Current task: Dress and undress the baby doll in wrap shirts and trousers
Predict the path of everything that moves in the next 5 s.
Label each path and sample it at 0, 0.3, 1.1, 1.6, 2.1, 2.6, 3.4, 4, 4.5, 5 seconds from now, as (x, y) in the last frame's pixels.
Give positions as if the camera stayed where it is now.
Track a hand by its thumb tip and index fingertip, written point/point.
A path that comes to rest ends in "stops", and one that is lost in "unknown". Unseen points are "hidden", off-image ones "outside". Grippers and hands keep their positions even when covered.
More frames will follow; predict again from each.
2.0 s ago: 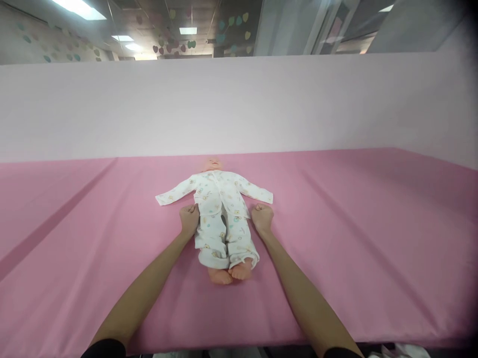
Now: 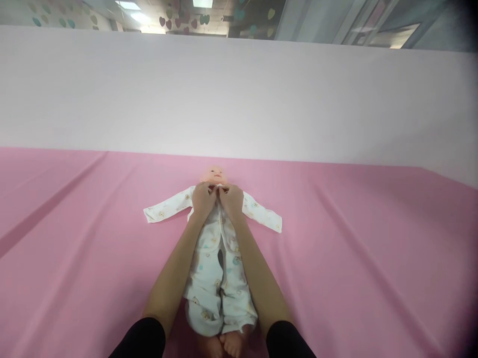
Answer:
left hand: (215, 187)/(216, 188) (217, 186)/(219, 187) (212, 199)/(213, 206) (217, 198)/(213, 207) (220, 195)/(223, 199) (214, 223)/(222, 206) (217, 221)/(220, 207) (217, 199)/(220, 206) (217, 204)/(214, 203) (207, 196)/(213, 194)
right hand: (221, 188)/(218, 195) (220, 188)/(226, 195) (223, 203)/(219, 199) (222, 202)/(224, 195) (225, 208)/(222, 201) (226, 224)/(225, 226) (228, 224)/(225, 225) (222, 215)/(225, 205) (238, 203)/(238, 197) (221, 206)/(219, 204)

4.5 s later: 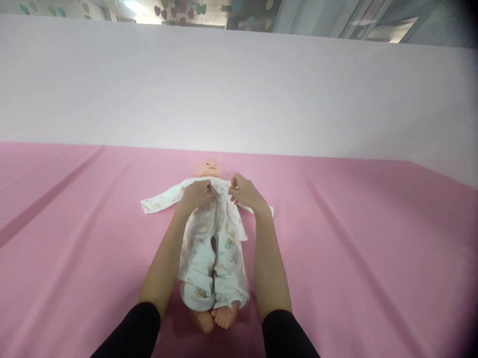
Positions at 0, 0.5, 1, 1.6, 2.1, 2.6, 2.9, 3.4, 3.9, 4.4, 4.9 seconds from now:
white patterned baby trousers: (214, 265) (214, 265) (214, 265) (214, 265) (214, 265) (213, 252) (213, 260) (213, 278) (209, 291) (209, 295) (207, 321)
baby doll with white cloth body: (214, 231) (214, 231) (214, 231) (214, 231) (214, 231) (214, 231) (214, 231) (214, 231) (214, 231) (211, 233) (211, 242)
left hand: (213, 194)/(209, 193) (202, 187)/(208, 185) (168, 182)/(177, 180) (164, 187)/(166, 180) (170, 171)/(176, 163) (208, 192)/(211, 189) (210, 201)/(209, 198) (198, 209)/(199, 210) (194, 226)/(193, 221) (206, 236)/(190, 216) (198, 237)/(193, 224)
right hand: (232, 192)/(232, 187) (216, 196)/(214, 194) (266, 197)/(256, 194) (269, 200)/(259, 191) (255, 192)/(248, 189) (223, 198)/(221, 197) (224, 204)/(229, 212) (229, 225)/(229, 228) (229, 227)/(230, 232) (230, 226)/(232, 228) (231, 230)/(237, 241)

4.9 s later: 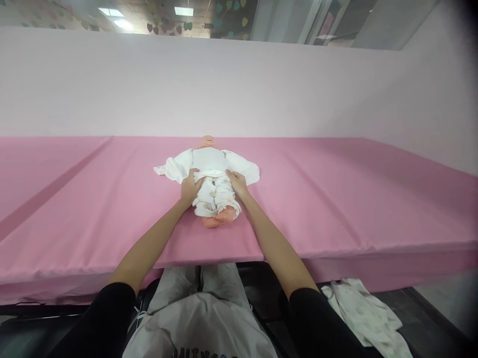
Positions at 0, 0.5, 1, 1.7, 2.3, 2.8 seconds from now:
white patterned baby trousers: (215, 196) (220, 195) (222, 200) (227, 209) (232, 218) (239, 227)
left hand: (203, 176)/(199, 171) (215, 195)/(205, 177) (216, 219)/(207, 184) (219, 232)/(217, 200) (221, 230)/(227, 213) (225, 231)/(234, 229)
right hand: (226, 169)/(232, 179) (227, 171)/(231, 180) (227, 178)/(230, 187) (223, 224)/(233, 199) (227, 219)/(237, 214) (233, 221)/(238, 221)

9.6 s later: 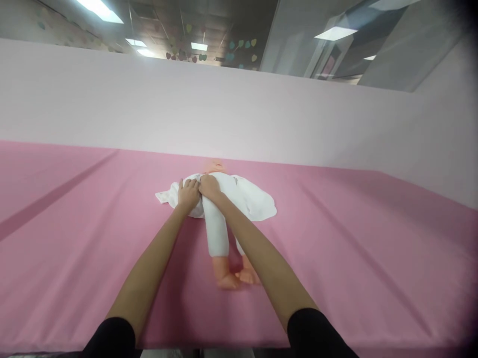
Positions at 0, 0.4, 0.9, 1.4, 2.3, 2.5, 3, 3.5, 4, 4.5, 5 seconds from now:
left hand: (198, 189)/(201, 183) (190, 187)/(187, 190) (182, 189)/(177, 186) (178, 193)/(182, 191) (179, 197)/(183, 185) (180, 196)/(187, 184) (183, 195)/(185, 184) (189, 184)/(183, 182) (176, 180)/(173, 181) (240, 187)/(237, 186) (242, 191)/(241, 183)
right hand: (202, 183)/(200, 183) (191, 187)/(190, 183) (195, 184)/(191, 181) (202, 181)/(196, 175) (192, 185)/(187, 179) (193, 182)/(188, 178) (188, 177)/(190, 171) (203, 184)/(202, 175) (242, 187)/(238, 187) (242, 188)/(238, 188) (245, 189)/(242, 184)

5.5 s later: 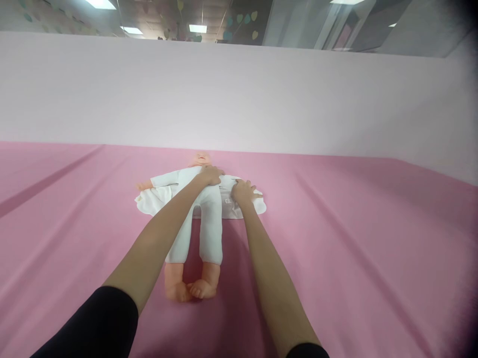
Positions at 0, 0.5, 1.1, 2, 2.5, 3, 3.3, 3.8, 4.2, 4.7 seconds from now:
white patterned baby shirt: (202, 197) (203, 199) (200, 199) (199, 201) (200, 201) (200, 201) (201, 201) (203, 203) (210, 205) (207, 205)
left hand: (219, 181)/(225, 175) (231, 192)/(237, 185) (228, 187)/(232, 182) (224, 184)/(231, 179) (238, 191)/(238, 189) (234, 189)/(240, 189) (231, 187)/(239, 187) (235, 188)/(241, 184) (222, 186)/(224, 181) (193, 179)/(184, 174)
right hand: (240, 186)/(237, 182) (239, 188)/(238, 185) (244, 190)/(240, 185) (248, 193)/(243, 184) (249, 187)/(246, 184) unknown

